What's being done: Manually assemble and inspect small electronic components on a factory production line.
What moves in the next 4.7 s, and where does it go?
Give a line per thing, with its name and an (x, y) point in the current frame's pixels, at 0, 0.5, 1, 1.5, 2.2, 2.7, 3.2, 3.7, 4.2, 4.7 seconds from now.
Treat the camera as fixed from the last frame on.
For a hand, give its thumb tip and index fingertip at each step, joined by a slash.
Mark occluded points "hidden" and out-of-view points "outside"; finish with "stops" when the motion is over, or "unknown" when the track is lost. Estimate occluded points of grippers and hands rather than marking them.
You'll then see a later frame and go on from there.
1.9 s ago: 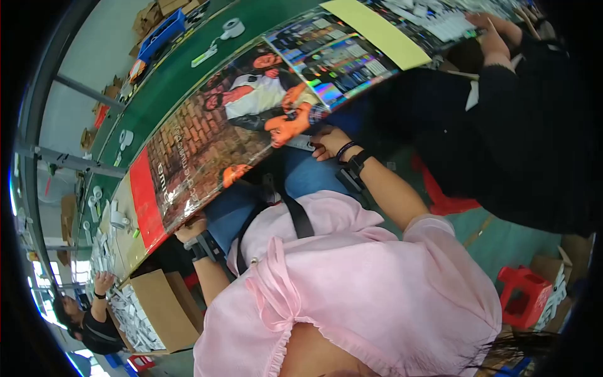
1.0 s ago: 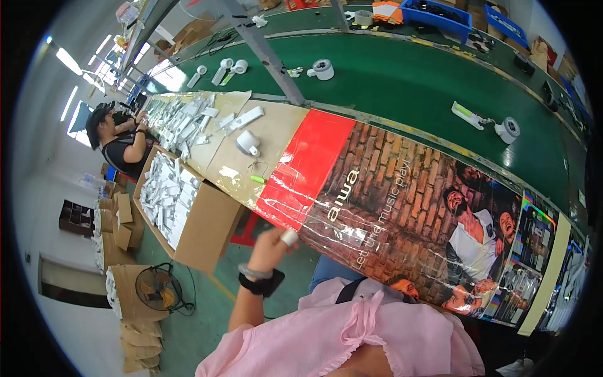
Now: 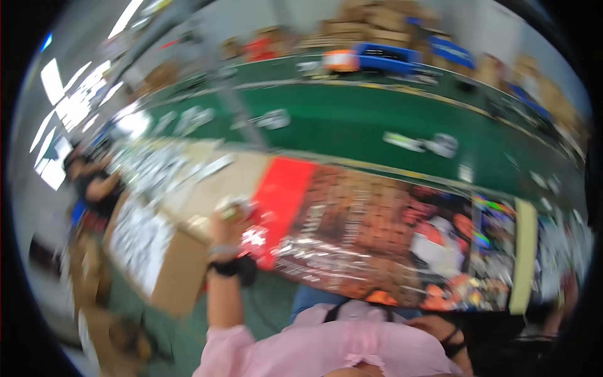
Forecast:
white mini fan with loose green battery: (236, 207) (404, 284) (522, 245) (543, 228) hidden hidden hidden hidden (536, 240) (536, 240)
white mini fan with wired battery handle: (269, 120) (269, 120) (269, 120) (269, 120) (269, 120) (269, 120) (253, 124) (288, 120) (359, 203) (376, 228)
left hand: (218, 208)/(232, 201) (381, 273)/(377, 291) (377, 251)/(389, 256) (354, 238)/(365, 241) (298, 168)/(305, 165) (272, 162)/(282, 164) (273, 162)/(283, 165) (272, 161)/(282, 160) (301, 182)/(302, 170) (337, 222)/(353, 201)
right hand: (410, 332)/(408, 327) (393, 303)/(411, 249) (517, 260)/(515, 243) (527, 246)/(540, 245) (421, 173)/(415, 152) (273, 129)/(273, 116) (256, 131)/(257, 113) (291, 128)/(289, 107) (371, 219)/(366, 186) (399, 246)/(395, 217)

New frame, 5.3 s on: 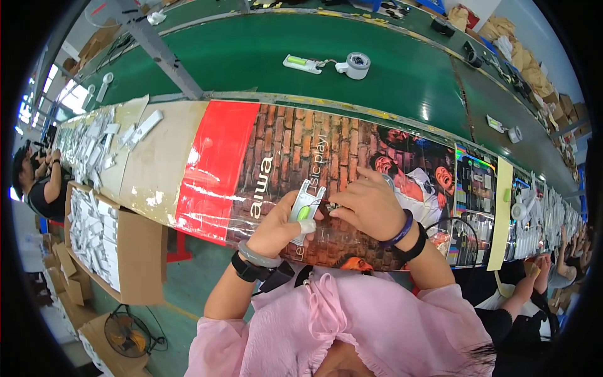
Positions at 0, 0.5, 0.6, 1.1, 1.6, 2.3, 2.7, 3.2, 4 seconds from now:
white mini fan with wired battery handle: (311, 209) (311, 219) (312, 218) (312, 215) (322, 216) (326, 219) (320, 219) (320, 216) (316, 219)
left hand: (314, 226)/(315, 196) (297, 210)/(310, 201) (299, 210)/(311, 199) (315, 211)/(320, 206) (329, 229)/(327, 203) (339, 238)/(334, 207) (330, 237)/(332, 205) (334, 233)/(332, 203) (327, 230)/(327, 210)
right hand: (338, 215)/(335, 201) (342, 234)/(337, 221) (342, 234)/(338, 222) (344, 213)/(344, 201) (347, 220)/(347, 211) (345, 226)/(346, 220) (342, 228)/(342, 218) (340, 228)/(340, 218) (338, 228)/(335, 219)

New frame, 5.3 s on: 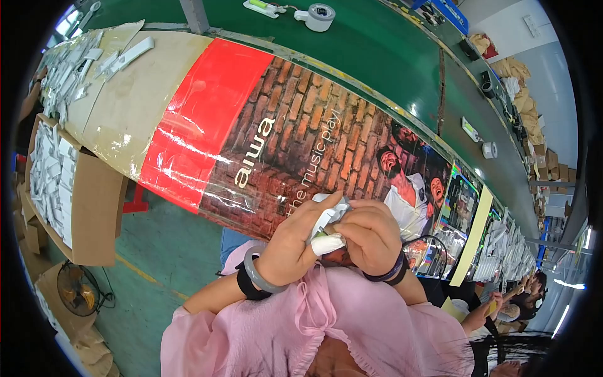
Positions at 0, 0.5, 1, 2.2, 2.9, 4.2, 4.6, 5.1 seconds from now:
white mini fan with wired battery handle: (330, 215) (327, 221) (335, 209) (322, 9) stops
white mini fan with wired battery handle: (305, 15) (305, 15) (305, 15) (254, 7) (314, 108) (314, 196) (319, 200) (323, 205)
left hand: (339, 242)/(336, 198) (334, 235)/(337, 208) (338, 204)/(346, 179) (292, 86)/(303, 83) (309, 103)/(286, 58) (301, 180)/(321, 180) (303, 181)/(319, 178) (311, 186)/(323, 174)
right hand: (339, 234)/(340, 225) (337, 232)/(339, 225) (346, 204)/(346, 181) (264, 14)/(268, 6) (318, 64)/(322, 74) (344, 211)/(340, 194) (346, 189)/(353, 186) (346, 202)/(350, 194)

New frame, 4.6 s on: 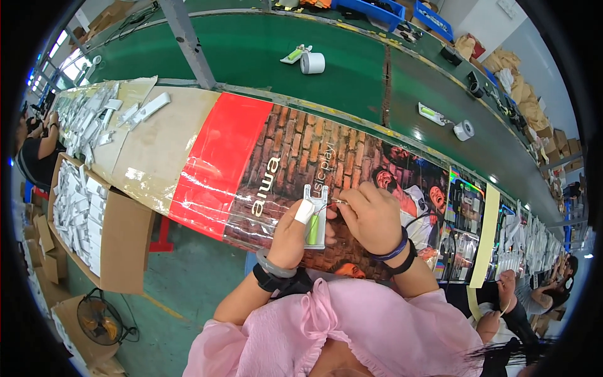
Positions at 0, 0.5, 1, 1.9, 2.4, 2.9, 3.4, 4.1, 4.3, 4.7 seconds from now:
white mini fan with wired battery handle: (318, 217) (321, 220) (322, 217) (323, 214) (322, 215) (323, 217) (318, 215) (306, 215) (304, 208) (312, 199)
left hand: (307, 205)/(322, 202) (313, 209)/(324, 198) (323, 222)/(325, 194) (326, 230)/(325, 197) (324, 231)/(325, 202) (329, 231)/(327, 204) (320, 223)/(326, 203) (316, 210)/(322, 199) (312, 210)/(314, 202) (322, 208)/(317, 183)
right hand: (343, 207)/(348, 203) (343, 216)/(344, 209) (338, 221)/(341, 213) (334, 224)/(337, 217) (334, 222)/(338, 215) (333, 226)/(336, 219) (332, 224)/(333, 217) (325, 212)/(320, 199) (324, 213)/(314, 192) (329, 198)/(317, 178)

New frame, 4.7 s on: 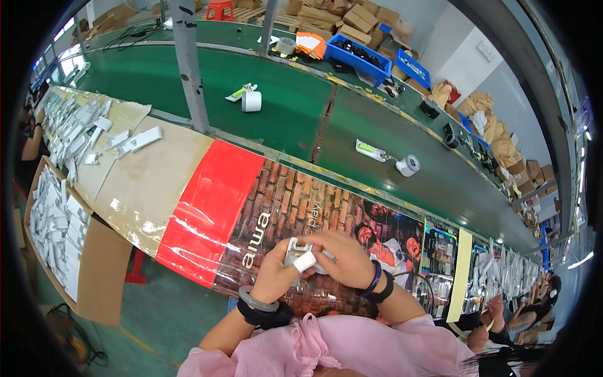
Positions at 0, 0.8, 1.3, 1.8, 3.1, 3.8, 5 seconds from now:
white mini fan with wired battery handle: (301, 254) (295, 121) (295, 121) (288, 113) (328, 265) (322, 261) (314, 264)
left hand: (310, 262)/(304, 239) (286, 243)/(287, 230) (284, 243)/(288, 232) (273, 231)/(279, 217) (263, 251)/(297, 248) (315, 287)/(302, 251) (278, 262)/(278, 250)
right hand: (318, 254)/(307, 237) (329, 114)/(334, 106) (357, 152)/(363, 144) (278, 126)/(298, 106) (366, 282)/(325, 242) (348, 276)/(316, 225) (332, 280)/(311, 234)

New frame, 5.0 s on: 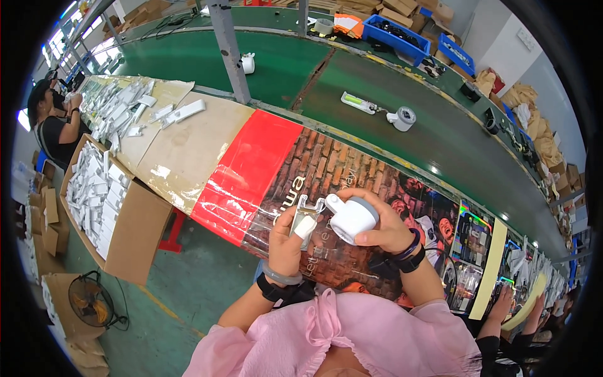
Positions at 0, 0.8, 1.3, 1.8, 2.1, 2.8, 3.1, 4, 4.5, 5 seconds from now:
white mini fan with wired battery handle: (339, 220) (336, 219) (335, 215) (299, 97) (290, 71) (274, 65) stops
white mini fan with wired battery handle: (387, 113) (387, 113) (387, 113) (387, 113) (387, 113) (312, 79) (314, 102) (335, 233) (347, 232) (348, 232)
left hand: (308, 221)/(310, 210) (308, 220)/(309, 210) (307, 219)/(308, 208) (300, 213)/(300, 196) (304, 220)/(306, 201) (305, 216)/(313, 205) (297, 216)/(304, 205) (326, 239)/(332, 226) (327, 226)/(335, 219) (342, 240)/(344, 218)
right hand: (356, 240)/(342, 194) (351, 238)/(340, 195) (350, 236)/(339, 193) (311, 118)/(313, 94) (292, 90)/(306, 67) (351, 108)/(359, 100) (360, 135)/(362, 120) (357, 235)/(351, 222) (361, 228)/(364, 221) (358, 239)/(361, 232)

